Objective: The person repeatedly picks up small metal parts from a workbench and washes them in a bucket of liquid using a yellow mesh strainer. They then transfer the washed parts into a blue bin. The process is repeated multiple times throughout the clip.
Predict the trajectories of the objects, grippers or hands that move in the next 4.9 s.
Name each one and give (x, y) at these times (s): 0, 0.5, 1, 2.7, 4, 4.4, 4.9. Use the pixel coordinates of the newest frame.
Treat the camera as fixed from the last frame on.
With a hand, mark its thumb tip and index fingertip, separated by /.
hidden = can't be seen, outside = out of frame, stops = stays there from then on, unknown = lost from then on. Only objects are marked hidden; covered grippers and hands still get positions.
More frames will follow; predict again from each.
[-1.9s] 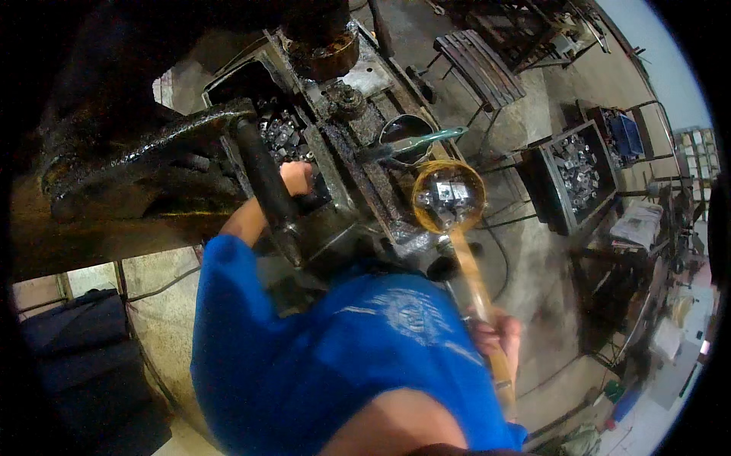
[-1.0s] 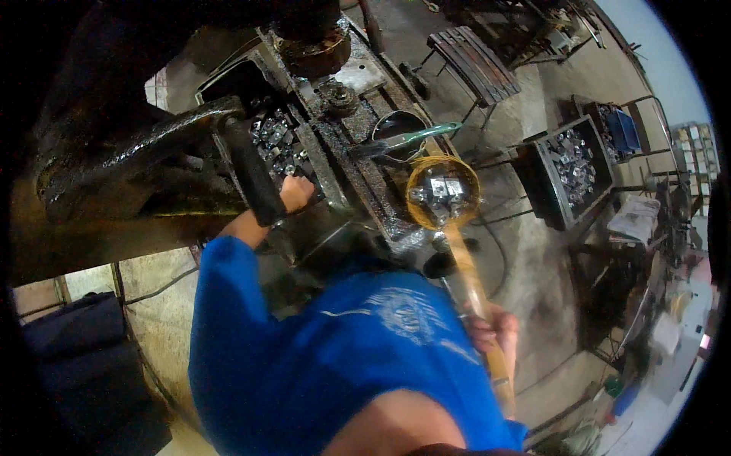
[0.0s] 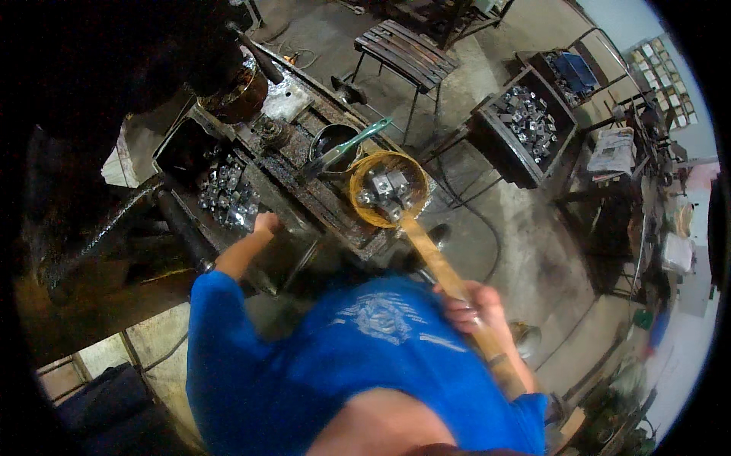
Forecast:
handful of small metal parts: (256, 220) (248, 217) (358, 185) hidden hidden hidden hidden
handful of small metal parts: hidden hidden hidden hidden (240, 202) (282, 211) (371, 198)
left hand: (275, 224)/(271, 225) (273, 229)/(268, 223) (360, 195)/(347, 183) (276, 225)/(265, 207) (257, 223)/(251, 213) (289, 222)/(280, 201) (367, 219)/(377, 198)
right hand: (479, 293)/(440, 289) (479, 289)/(439, 288) (486, 285)/(445, 284) (491, 284)/(447, 285) (480, 290)/(439, 286) (486, 286)/(443, 284) (488, 278)/(443, 278)

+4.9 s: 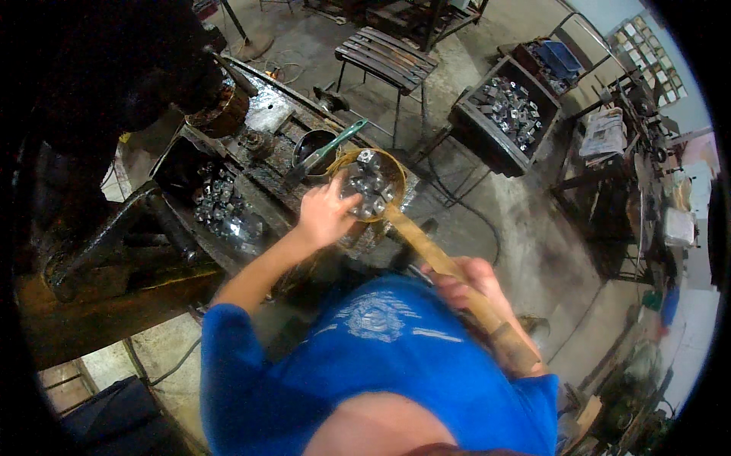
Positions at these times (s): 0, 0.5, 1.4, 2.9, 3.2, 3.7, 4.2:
yellow mesh strainer with wooden handle: (389, 211) (382, 211) (379, 206) (392, 210) (394, 212) (397, 219) (398, 224)
left hand: (350, 218)/(359, 197) (258, 199)/(252, 185) (256, 214)/(256, 221) (392, 174)/(382, 158) (393, 177)/(384, 162) (395, 208)/(392, 189) (401, 209)/(393, 203)

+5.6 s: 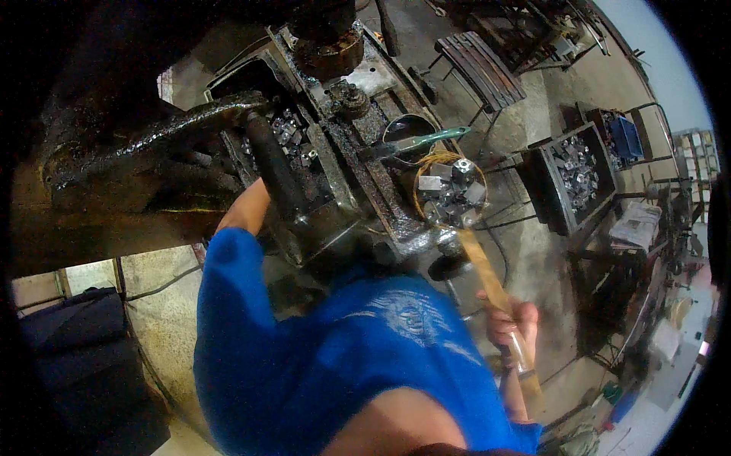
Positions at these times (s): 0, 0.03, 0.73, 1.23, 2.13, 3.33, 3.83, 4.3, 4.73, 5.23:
yellow mesh strainer with wooden handle: (461, 226) (462, 226) (463, 226) (466, 228) (465, 232) (472, 240) (473, 243) (464, 241) (515, 299) (524, 439)
handful of small metal parts: hidden hidden (301, 152) hidden hidden (451, 193) hidden hidden hidden hidden
left hand: (280, 179)/(281, 174) (280, 179)/(281, 174) (303, 163)/(294, 156) (323, 157)/(314, 156) (309, 159)/(304, 155) (462, 210)/(468, 189) (443, 269)/(453, 262) (473, 259)/(489, 254) (501, 329)/(509, 324) (501, 444)/(498, 442)
right hand: (529, 303)/(485, 293) (528, 303)/(485, 293) (532, 302)/(486, 293) (526, 305)/(481, 294) (520, 306)/(477, 293) (518, 304)/(476, 291) (507, 322)/(485, 309) (487, 337)/(474, 316) (478, 400)/(479, 375) outside

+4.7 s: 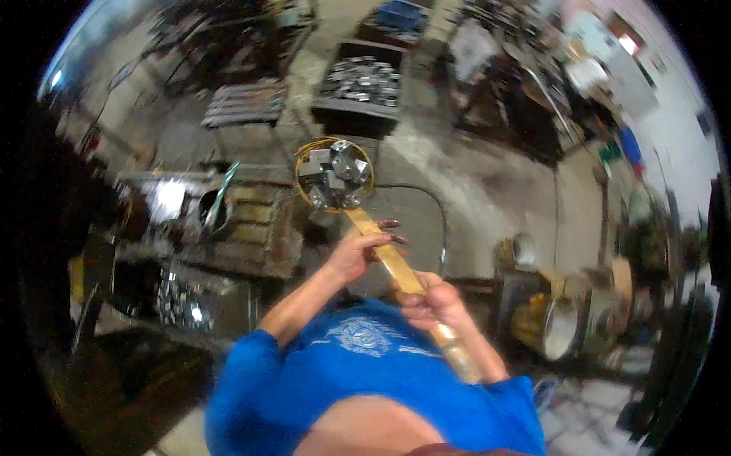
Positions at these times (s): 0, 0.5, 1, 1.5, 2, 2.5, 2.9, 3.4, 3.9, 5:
yellow mesh strainer with wooden handle: (353, 211) (555, 266) (585, 325) (547, 336) (535, 338) (534, 358) (524, 345) (520, 350) (523, 351) (528, 360)
metal wash bucket: (551, 327) (551, 327) (551, 327) (551, 334) (549, 342) stops
left hand: (386, 237)/(396, 225) (546, 292)/(546, 293) (558, 285)/(561, 283) (561, 306)/(561, 305) (563, 322)/(564, 321) stops
right hand: (423, 302)/(399, 285) (544, 345)/(542, 330) (563, 363)/(563, 351) (531, 357)/(530, 351) (517, 363)/(518, 356) (512, 381)/(512, 377) (502, 369)/(505, 361) (503, 370)/(504, 366) (502, 364)/(503, 364) (512, 378)/(509, 379)

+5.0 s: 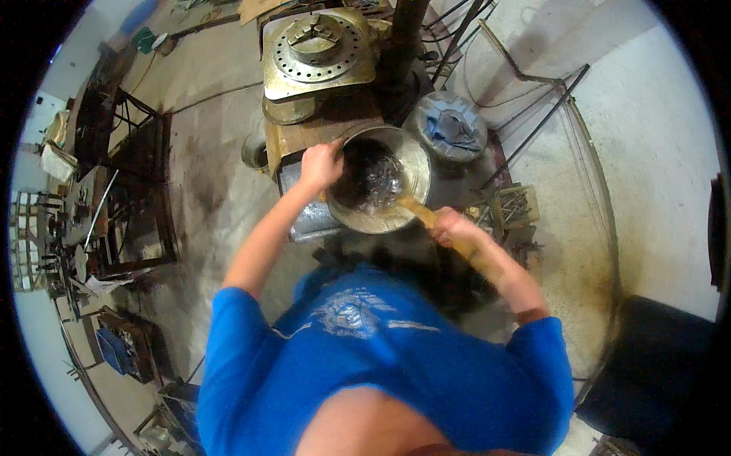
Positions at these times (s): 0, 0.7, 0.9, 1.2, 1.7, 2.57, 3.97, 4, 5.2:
yellow mesh strainer with wooden handle: (402, 198) (388, 215) (399, 208) (386, 218) (379, 212) (372, 214) (368, 202) (363, 201) (374, 196)
metal wash bucket: (377, 180) (375, 185) (377, 186) (376, 185) (373, 177) (372, 187) (359, 172) (357, 171) (343, 155)
left hand: (341, 158)/(344, 143) (337, 156)/(343, 144) (342, 159)/(347, 144) (338, 155)/(343, 142) (332, 152)/(334, 141) (336, 157)/(341, 144) (324, 152)/(325, 139) (320, 152)/(322, 139) (307, 134)/(304, 138)
right hand: (431, 228)/(431, 229) (422, 236)/(412, 240) (417, 244)/(417, 242) (408, 243)/(405, 246) (406, 238)/(400, 243) (413, 242)/(406, 244) (402, 235)/(396, 234) (399, 232)/(392, 231) (448, 259)/(426, 257)

